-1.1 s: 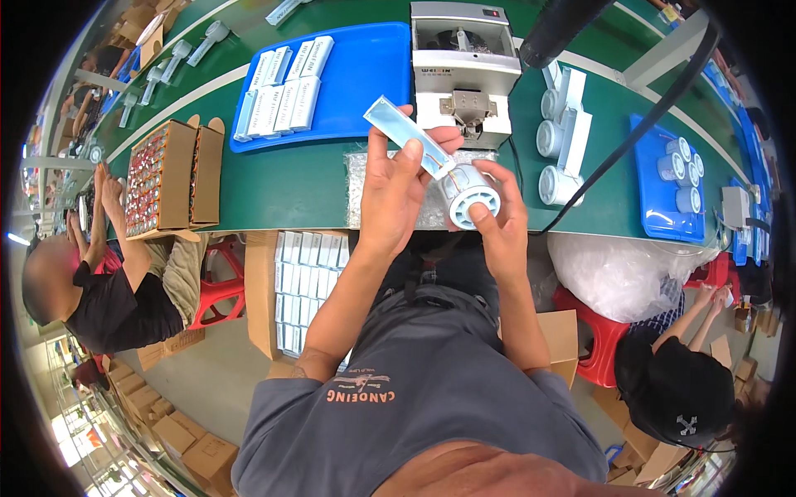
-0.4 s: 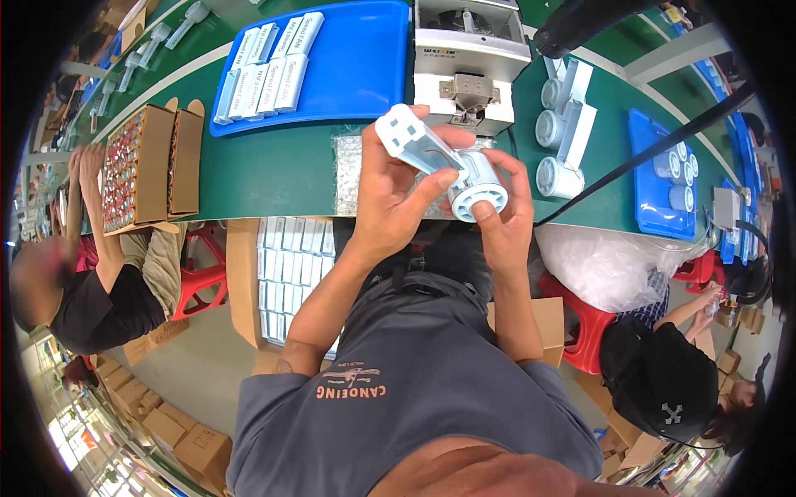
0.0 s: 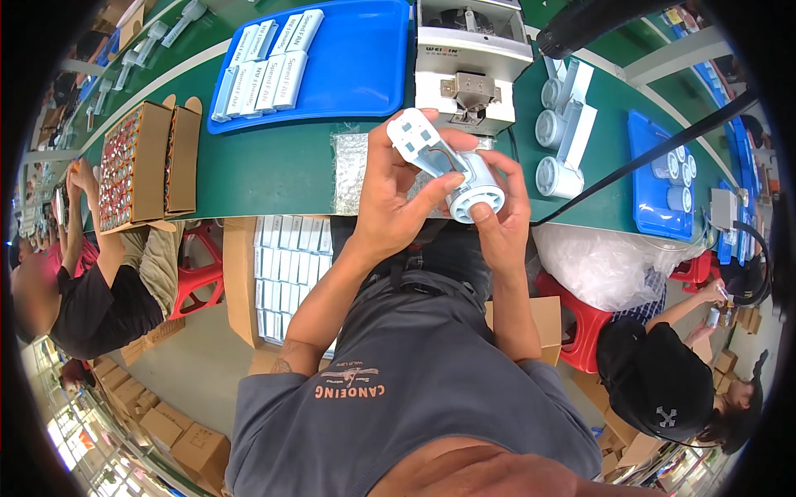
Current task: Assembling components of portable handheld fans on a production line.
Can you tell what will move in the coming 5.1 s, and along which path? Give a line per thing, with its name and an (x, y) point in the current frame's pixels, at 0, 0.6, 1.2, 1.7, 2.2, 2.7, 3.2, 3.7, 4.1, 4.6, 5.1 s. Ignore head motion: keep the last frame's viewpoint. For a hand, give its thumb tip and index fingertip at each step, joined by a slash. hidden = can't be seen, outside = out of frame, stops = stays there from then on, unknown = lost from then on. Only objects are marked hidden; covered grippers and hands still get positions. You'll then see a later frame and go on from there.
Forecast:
light blue handheld fan: (453, 169) (451, 168) (454, 175) (452, 174) (453, 187) (459, 165) (458, 175) (463, 164) (459, 181) (449, 155) (474, 215)
left hand: (456, 179)/(424, 112) (467, 192)/(451, 128) (472, 209)/(466, 145) (462, 190)/(463, 146) (461, 195)/(460, 156) (470, 209)/(466, 146) (452, 203)/(462, 148) (466, 204)/(465, 151) (463, 216)/(465, 168) (466, 193)/(446, 150) (454, 208)/(480, 194)
right hand: (469, 206)/(485, 152) (473, 205)/(473, 153) (478, 211)/(474, 153) (479, 211)/(474, 152) (478, 221)/(476, 158) (487, 197)/(490, 141) (463, 188)/(469, 149) (482, 146)/(506, 107) (486, 201)/(472, 178) (484, 190)/(487, 175) (558, 215)/(538, 175)

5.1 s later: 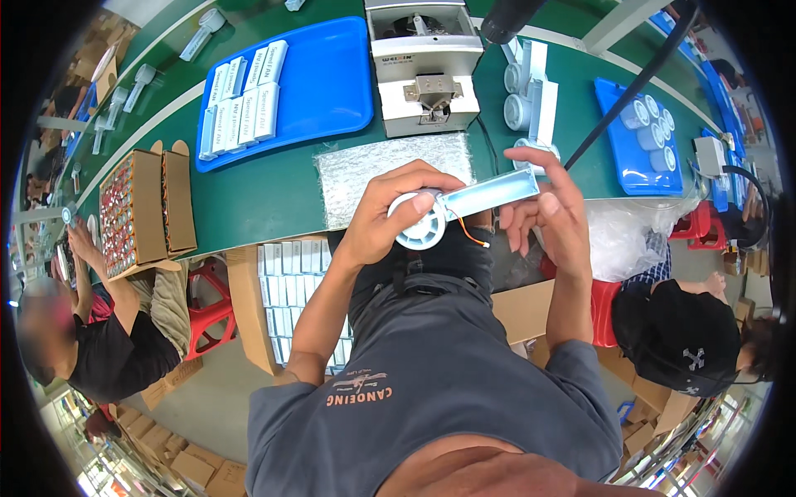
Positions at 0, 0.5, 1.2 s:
light blue handheld fan: (453, 206) (592, 237) outside
left hand: (432, 203)/(456, 186) (432, 216)/(439, 200) (362, 197)/(360, 191)
right hand: (533, 190)/(508, 156) (613, 168)/(601, 197) outside

